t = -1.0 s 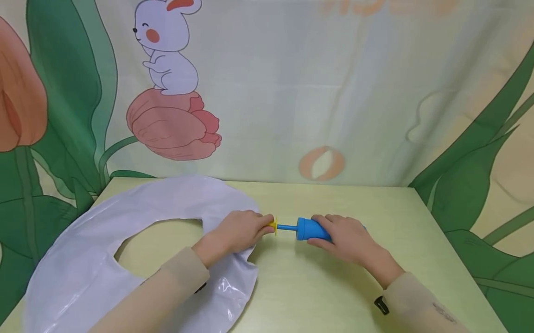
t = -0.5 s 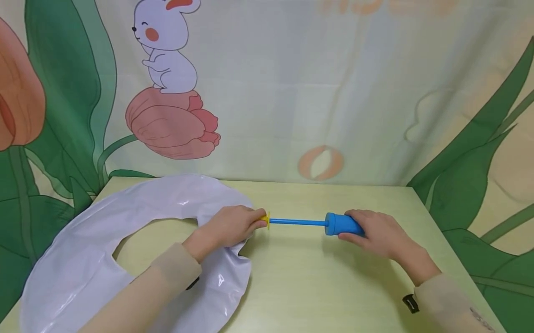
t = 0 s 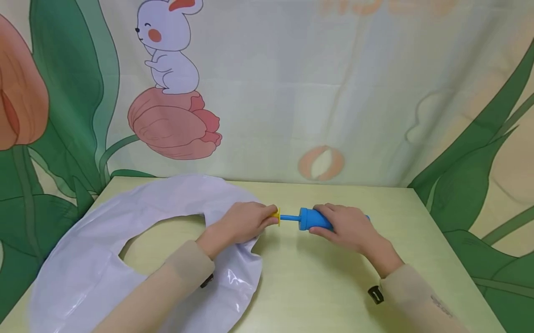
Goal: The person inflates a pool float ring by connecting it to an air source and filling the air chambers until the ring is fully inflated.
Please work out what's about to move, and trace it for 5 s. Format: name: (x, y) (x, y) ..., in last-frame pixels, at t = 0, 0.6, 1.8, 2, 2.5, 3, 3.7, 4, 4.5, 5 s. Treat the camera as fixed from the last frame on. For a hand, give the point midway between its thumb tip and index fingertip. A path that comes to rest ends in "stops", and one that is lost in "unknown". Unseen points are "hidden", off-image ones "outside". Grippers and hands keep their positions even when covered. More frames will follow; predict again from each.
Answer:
blue hand pump with yellow nozzle: (314, 219) (314, 225) (304, 219) (303, 221) (324, 221) (329, 220) (304, 222) (319, 221) (330, 216) (306, 218)
left hand: (268, 216) (268, 219) (271, 216) (269, 217) (259, 214) (258, 213) (267, 217) (260, 213) (256, 210) (269, 215)
right hand: (302, 215) (302, 219) (291, 214) (290, 215) (317, 216) (321, 214) (291, 217) (309, 216) (322, 212) (293, 213)

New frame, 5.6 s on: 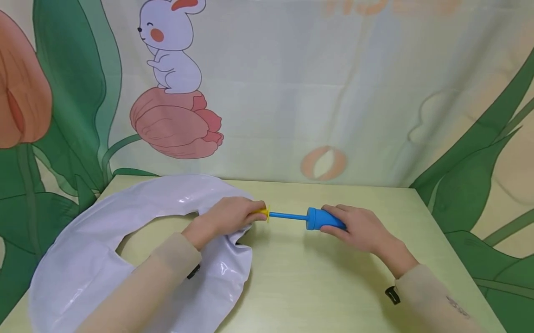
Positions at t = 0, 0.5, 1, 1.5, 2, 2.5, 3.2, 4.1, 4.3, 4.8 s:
pale lavender inflatable pool ring: (108, 264) (108, 263) (123, 263) (114, 262) (109, 263) (118, 264) (108, 263) (116, 263) (118, 264) (108, 263)
blue hand pump with yellow nozzle: (320, 219) (329, 218) (307, 214) (318, 216) (328, 212) (303, 213) (322, 214) (306, 208) (301, 209) (321, 215)
left hand: (259, 213) (260, 211) (274, 213) (265, 210) (258, 207) (269, 211) (256, 208) (269, 207) (267, 207) (253, 207)
right hand: (311, 213) (321, 212) (293, 210) (309, 211) (320, 207) (289, 207) (314, 210) (294, 204) (286, 204) (313, 209)

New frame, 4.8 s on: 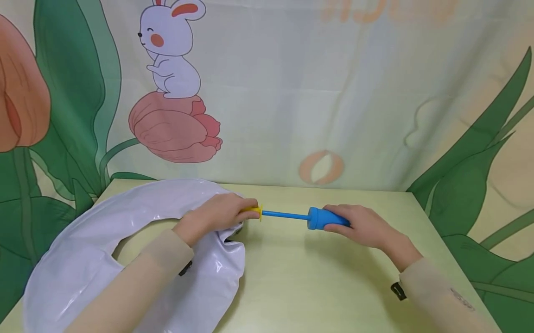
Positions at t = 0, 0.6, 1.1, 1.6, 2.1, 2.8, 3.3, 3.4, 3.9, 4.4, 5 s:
pale lavender inflatable pool ring: (104, 267) (106, 268) (115, 268) (104, 267) (112, 269) (104, 268) (103, 268) (106, 269) (108, 269) (102, 269) (115, 269)
blue hand pump with yellow nozzle: (320, 219) (313, 218) (308, 220) (330, 216) (312, 219) (324, 214) (320, 215) (314, 216) (304, 219) (328, 215) (301, 215)
left hand: (251, 211) (262, 213) (266, 216) (253, 210) (267, 215) (253, 210) (255, 211) (260, 213) (258, 215) (248, 210) (265, 214)
right hand: (312, 213) (302, 212) (296, 215) (324, 211) (300, 213) (314, 211) (309, 211) (301, 212) (292, 215) (319, 213) (286, 212)

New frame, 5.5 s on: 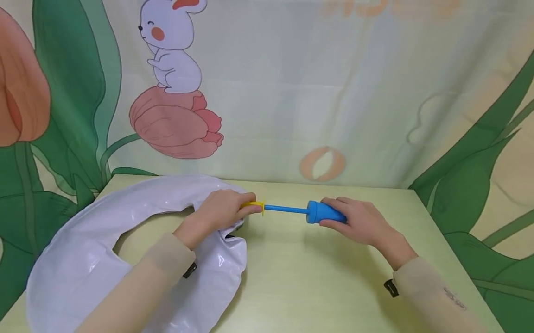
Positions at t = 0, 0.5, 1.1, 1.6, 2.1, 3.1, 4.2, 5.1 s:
pale lavender inflatable pool ring: (105, 262) (105, 264) (115, 263) (104, 264) (119, 265) (106, 264) (103, 264) (118, 266)
blue hand pump with yellow nozzle: (320, 213) (320, 213) (306, 214) (329, 213) (307, 212) (327, 213) (324, 211) (307, 214)
left hand: (250, 206) (254, 207) (261, 210) (250, 206) (267, 209) (253, 205) (246, 204) (261, 208)
right hand: (310, 208) (309, 208) (294, 210) (321, 209) (294, 208) (317, 208) (316, 207) (297, 212)

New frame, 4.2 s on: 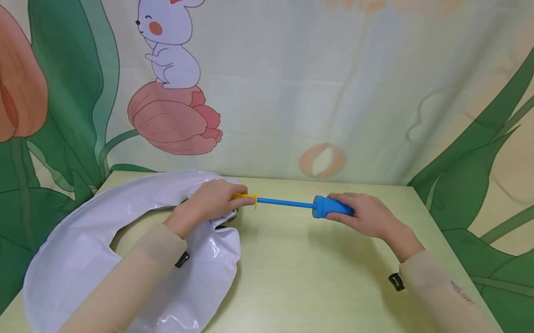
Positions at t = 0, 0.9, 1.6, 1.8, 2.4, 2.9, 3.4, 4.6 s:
pale lavender inflatable pool ring: (102, 260) (117, 261) (101, 263) (108, 264) (112, 263) (103, 265) (122, 264) (122, 262)
blue hand pump with yellow nozzle: (323, 207) (306, 211) (324, 200) (312, 201) (312, 200) (325, 199) (301, 202) (307, 198)
left hand: (245, 200) (260, 204) (248, 196) (256, 198) (253, 199) (246, 196) (264, 201) (264, 197)
right hand: (315, 203) (296, 208) (316, 199) (304, 200) (305, 198) (317, 197) (288, 199) (297, 197)

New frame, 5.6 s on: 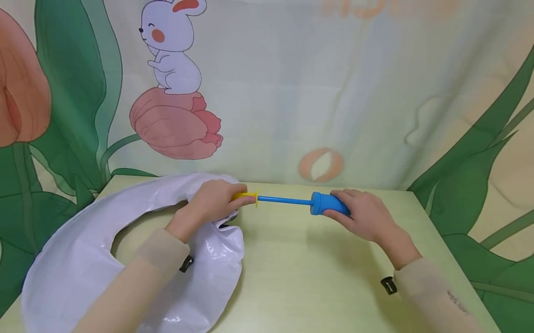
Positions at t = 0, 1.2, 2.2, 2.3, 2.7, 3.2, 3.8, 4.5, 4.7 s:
pale lavender inflatable pool ring: (103, 265) (107, 265) (120, 266) (115, 266) (103, 268) (119, 267) (111, 265) (110, 266) (118, 266)
blue hand pump with yellow nozzle: (322, 203) (327, 208) (306, 214) (311, 213) (323, 209) (299, 207) (311, 209) (316, 208) (308, 208)
left hand: (243, 198) (244, 200) (259, 208) (255, 208) (243, 204) (260, 205) (250, 204) (250, 203) (258, 205)
right hand: (315, 201) (322, 204) (297, 209) (303, 209) (314, 207) (289, 204) (303, 206) (308, 205) (298, 205)

